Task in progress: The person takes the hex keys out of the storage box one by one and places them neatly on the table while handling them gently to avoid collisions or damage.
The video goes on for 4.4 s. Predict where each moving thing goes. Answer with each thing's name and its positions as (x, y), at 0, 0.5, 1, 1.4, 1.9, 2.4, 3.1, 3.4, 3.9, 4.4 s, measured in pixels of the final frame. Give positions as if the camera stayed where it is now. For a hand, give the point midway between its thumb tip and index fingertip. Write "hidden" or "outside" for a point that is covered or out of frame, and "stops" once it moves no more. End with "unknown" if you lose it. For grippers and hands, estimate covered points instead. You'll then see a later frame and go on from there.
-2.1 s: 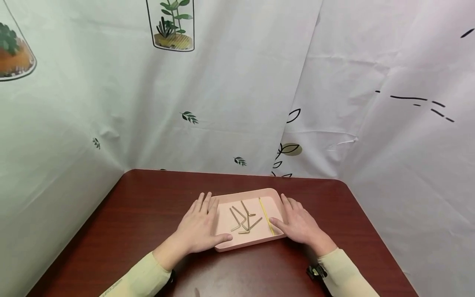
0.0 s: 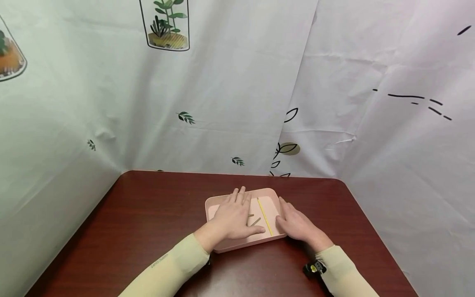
left hand: (254, 212) (260, 213) (260, 212) (262, 211) (263, 212) (264, 219) (262, 214) (260, 215) (260, 209) (258, 212)

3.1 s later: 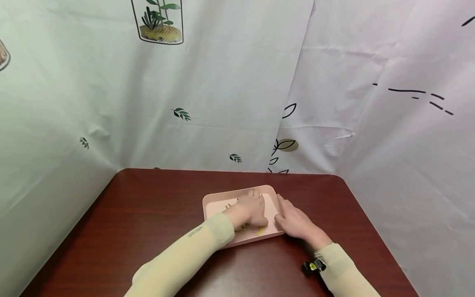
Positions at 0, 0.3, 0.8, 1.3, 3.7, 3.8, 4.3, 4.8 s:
long yellow hex key: (261, 214) (259, 213) (257, 211) (256, 211) hidden hidden (252, 208) (248, 206)

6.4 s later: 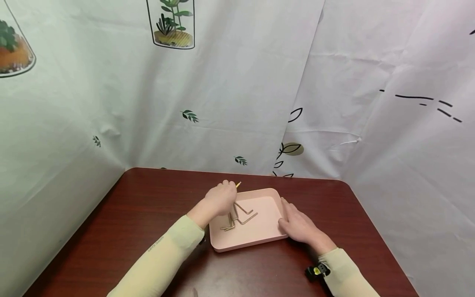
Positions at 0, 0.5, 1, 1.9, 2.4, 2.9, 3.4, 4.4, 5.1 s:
long yellow hex key: (229, 197) (215, 194) (205, 193) (197, 198) (197, 201) (196, 204) (196, 207) stops
left hand: (227, 198) (212, 192) (203, 192) (197, 196) (197, 197) (197, 200) stops

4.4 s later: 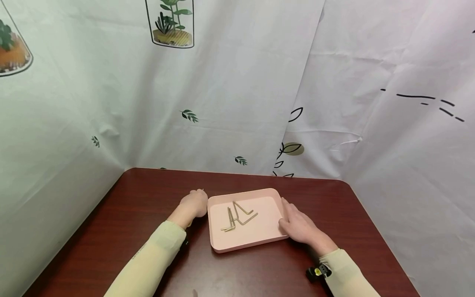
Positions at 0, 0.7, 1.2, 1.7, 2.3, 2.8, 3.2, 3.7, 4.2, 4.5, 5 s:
left hand: (198, 202) (199, 203) (197, 199) (197, 195) (207, 191) (216, 193) (220, 196) (225, 202) (231, 204) (234, 206) (239, 210)

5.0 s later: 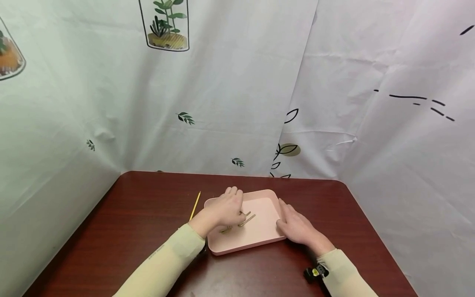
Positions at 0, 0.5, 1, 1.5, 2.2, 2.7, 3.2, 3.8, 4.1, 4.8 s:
left hand: (237, 212) (240, 216) (242, 221) stops

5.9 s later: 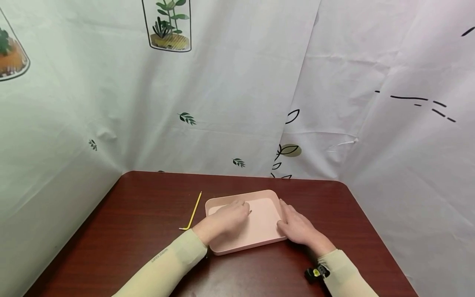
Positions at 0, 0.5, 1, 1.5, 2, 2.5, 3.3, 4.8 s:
short metal hex key: hidden hidden hidden hidden (223, 202) (214, 198) (199, 196) hidden
left hand: (242, 216) (238, 211) (232, 211) (227, 209) (218, 205) (209, 204) (192, 200) (178, 201)

